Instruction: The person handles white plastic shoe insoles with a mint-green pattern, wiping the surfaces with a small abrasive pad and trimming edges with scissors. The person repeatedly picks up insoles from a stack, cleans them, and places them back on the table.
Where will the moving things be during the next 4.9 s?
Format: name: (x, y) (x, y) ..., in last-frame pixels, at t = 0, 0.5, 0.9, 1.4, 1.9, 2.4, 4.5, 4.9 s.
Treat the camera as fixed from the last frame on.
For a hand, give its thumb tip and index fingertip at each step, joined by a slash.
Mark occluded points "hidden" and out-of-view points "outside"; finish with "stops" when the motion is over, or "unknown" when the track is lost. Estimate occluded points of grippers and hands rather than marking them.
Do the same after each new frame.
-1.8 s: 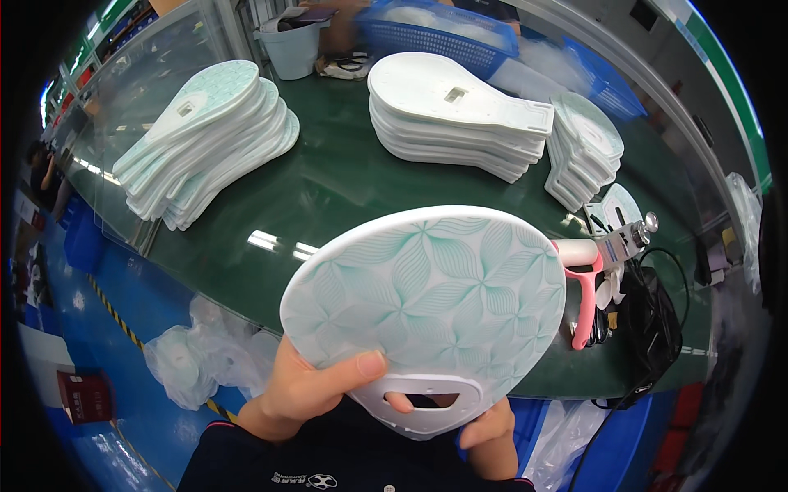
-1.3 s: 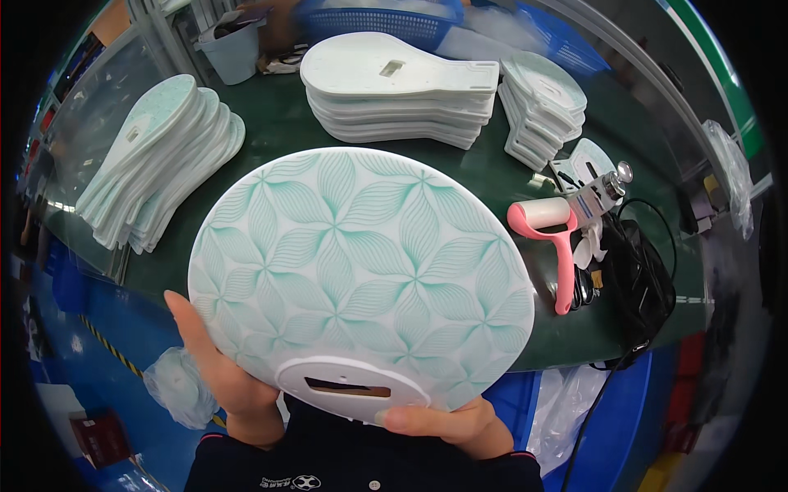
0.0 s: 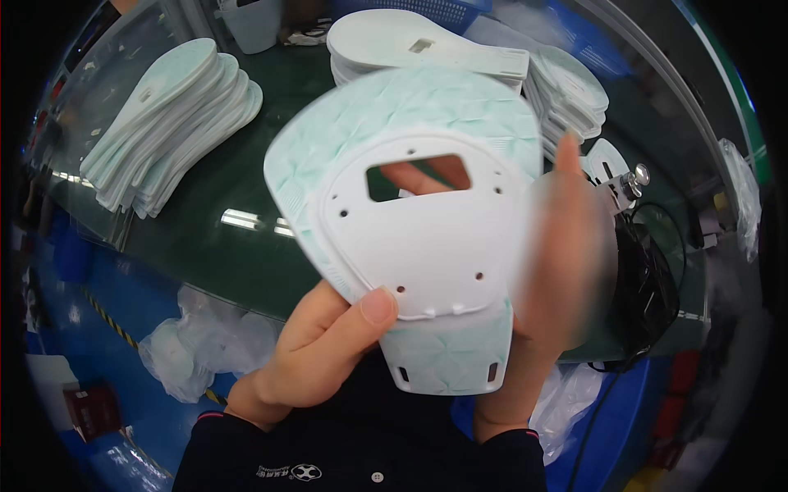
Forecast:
white insole with mint-green pattern: (412, 228) (363, 247) (346, 226) (346, 203) (350, 236) (376, 220) (377, 257) (385, 261)
pink lint roller: hidden (576, 224) (477, 303) (474, 279) (569, 202) (555, 209) stops
small tan abrasive pad: hidden (512, 258) (512, 258) (512, 258) (512, 258) (520, 253) (465, 375) (474, 370)
left hand: (377, 312)/(419, 240) (332, 277)/(356, 231) (349, 256)/(373, 223) (341, 232)/(350, 220) (339, 255)/(367, 214) (371, 301)/(348, 206) (405, 352)/(395, 304) (408, 350)/(395, 302)
right hand: (567, 148)/(453, 121) (583, 251)/(595, 243) (529, 344)/(564, 312) (514, 332)/(525, 296) (578, 232)/(585, 226) (538, 261)/(551, 251) (428, 365)/(459, 348) (428, 361)/(466, 344)

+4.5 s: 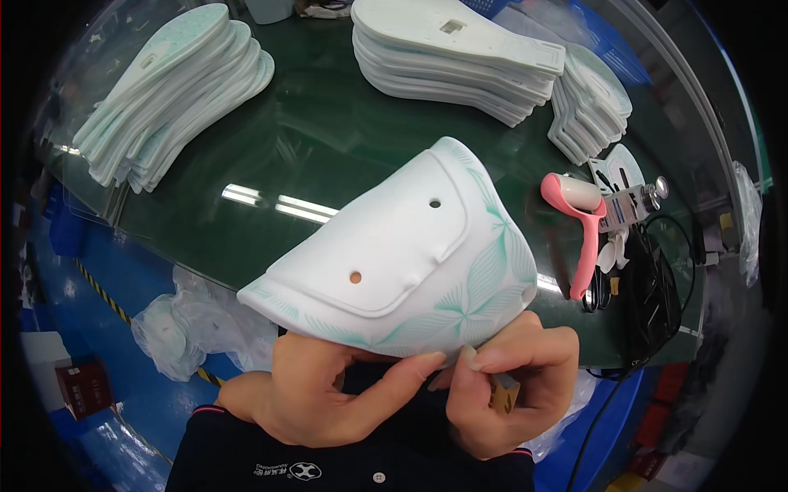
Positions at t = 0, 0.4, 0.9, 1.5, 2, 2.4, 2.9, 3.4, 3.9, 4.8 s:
white insole with mint-green pattern: (400, 252) (409, 257) (405, 255) (404, 257) (392, 254) (401, 261) (415, 283) (410, 282) (498, 206) (420, 256)
small tan abrasive pad: (502, 397) (511, 392) (503, 386) (505, 382) (523, 267) stops
left hand: (427, 362)/(421, 309) (428, 358)/(419, 306) (426, 354)/(420, 305) (427, 355)/(415, 291) (380, 341)/(377, 259) (382, 341)/(383, 256) (400, 374)/(396, 250) (407, 364)/(404, 281) (358, 297)/(363, 253) (172, 266)/(314, 183)
right hand: (446, 373)/(484, 360) (448, 370)/(493, 356) (441, 365)/(484, 346) (451, 360)/(495, 343) (562, 270)/(565, 257) (496, 383)/(508, 343) (483, 389)/(511, 358) (487, 398)/(469, 322) (533, 281)/(518, 198) (499, 385)/(460, 286)

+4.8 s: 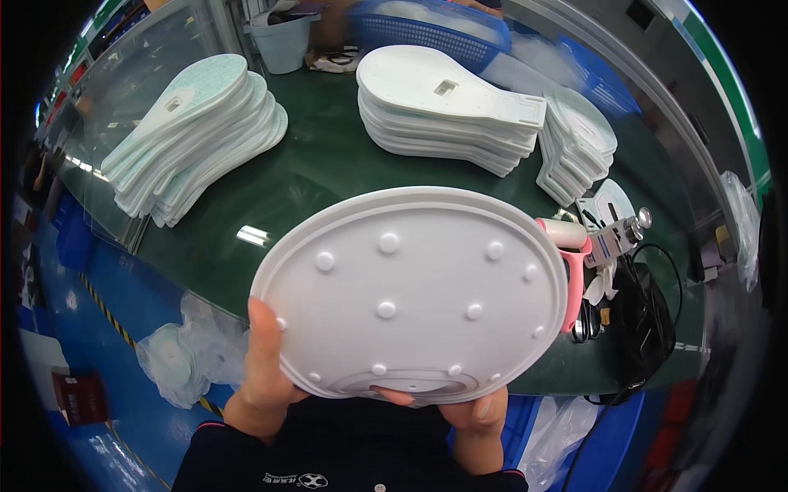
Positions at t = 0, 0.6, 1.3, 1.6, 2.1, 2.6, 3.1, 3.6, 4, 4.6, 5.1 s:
white insole with mint-green pattern: (412, 299) (444, 279) (507, 268) (503, 268) (515, 277) (452, 275) (456, 363) (437, 363) (437, 377) (422, 357) (428, 365)
left hand: (222, 301)/(330, 241) (272, 311)/(273, 203) (432, 479)/(443, 357) (429, 477)/(435, 348) (429, 446)/(384, 319) (389, 365)/(391, 343) (416, 392)/(410, 394) (401, 397)/(398, 397) (407, 403)/(397, 404) (400, 364)/(398, 351) (397, 376)/(384, 358)
right hand: (481, 402)/(449, 323) (562, 322)/(495, 269) (681, 204)/(557, 128) (650, 216)/(576, 141) (668, 207)/(550, 138) (538, 317)/(514, 232) (574, 369)/(559, 291) (451, 404)/(500, 345) (449, 408)/(478, 356) (487, 358)/(504, 317) (583, 327)/(599, 301)

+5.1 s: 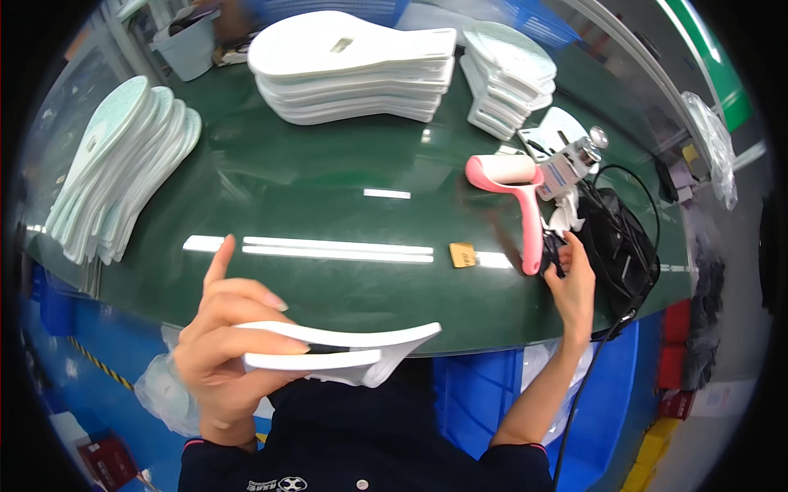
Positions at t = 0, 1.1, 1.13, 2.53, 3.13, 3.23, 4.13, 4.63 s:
white insole with mint-green pattern: (351, 346) (330, 382) (331, 383) (346, 389) (353, 389) (353, 390) (346, 379) (333, 374)
black-handled scissors: (553, 252) (461, 384) (461, 385) (430, 402) (457, 375) (456, 377) (548, 274) (528, 279)
left hand: (319, 363)/(296, 346) (306, 388)/(292, 398) (307, 387)/(293, 397) (314, 404)/(325, 416) (324, 402)/(326, 407) (325, 404)/(324, 407) (320, 396)/(304, 401) (314, 382)/(290, 388)
right hand: (555, 267)/(568, 236) (460, 402)/(449, 377) (460, 402)/(449, 377) (451, 414)/(433, 395) (472, 395)/(468, 366) (474, 394)/(468, 368) (574, 256)/(581, 236) (506, 196)/(520, 185)

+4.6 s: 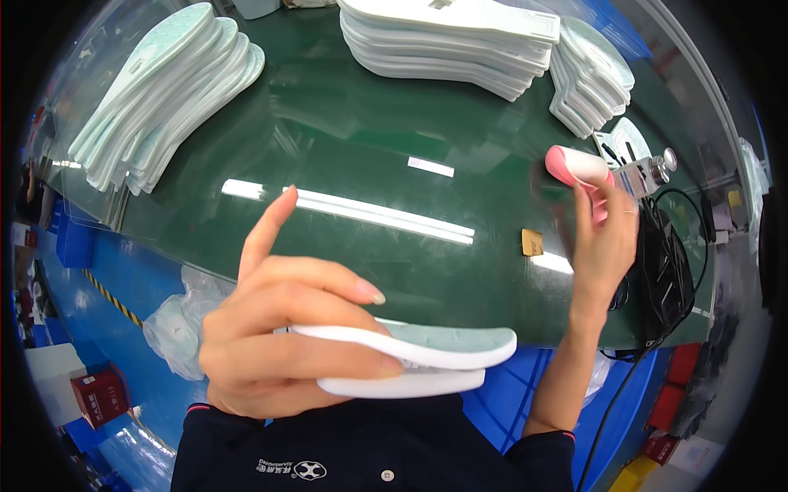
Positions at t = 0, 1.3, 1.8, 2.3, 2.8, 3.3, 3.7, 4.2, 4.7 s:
white insole with mint-green pattern: (412, 353) (360, 327) (372, 351) (380, 287) (413, 313) (433, 334) (437, 339) (434, 340) (445, 333)
pink lint roller: (582, 176) (564, 266) (587, 200) stops
small tan abrasive pad: (532, 242) (532, 242) (532, 242) (532, 242) (576, 302) (528, 428) (525, 428) (536, 425) (567, 410)
left hand: (388, 361)/(355, 366) (328, 332)/(311, 335) (342, 354)/(323, 365) (349, 316)/(332, 300) (375, 345)/(358, 344) (376, 364)/(372, 367) (381, 369)/(378, 373) (385, 374)/(385, 371) (372, 371)/(382, 373)
right hand: (584, 192)/(598, 184) (609, 306)/(610, 273) (606, 223)/(611, 218) (544, 256)/(564, 240) (568, 308)/(592, 270) (469, 405)/(529, 382) (452, 408)/(515, 392) (464, 408)/(499, 407) (542, 377)/(577, 377)

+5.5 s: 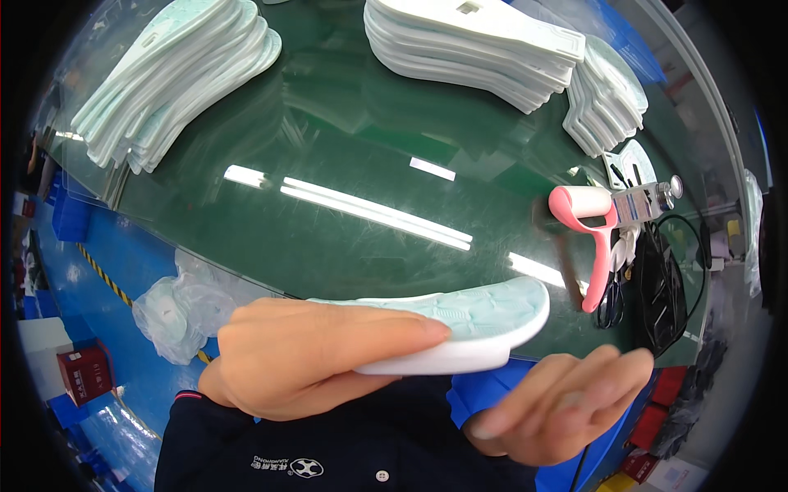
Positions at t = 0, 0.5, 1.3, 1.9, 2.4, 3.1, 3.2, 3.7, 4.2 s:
white insole with mint-green pattern: (456, 322) (460, 336) (470, 322) (486, 291) (473, 289) (550, 308) (542, 274) (474, 234) (494, 254)
pink lint roller: (591, 221) (591, 221) (591, 221) (591, 221) (591, 221) (591, 221) (591, 221) (591, 221) (655, 238)
small tan abrasive pad: (555, 292) (543, 244) (543, 244) (543, 244) hidden hidden hidden hidden hidden
left hand: (398, 358)/(430, 321) (442, 373)/(478, 285) (406, 349)/(410, 317) (407, 347)/(393, 237) (408, 307)/(383, 278) (402, 355)/(394, 298) (412, 358)/(400, 287) (410, 312)/(423, 283) (409, 337)/(439, 302)
right hand: (569, 413)/(594, 383) (584, 282)/(613, 242) (525, 325)/(536, 302) (518, 324)/(539, 298) (495, 333)/(570, 248) (580, 362)/(603, 303) (573, 385)/(578, 318) (543, 282)/(565, 229) (646, 283)/(673, 263)

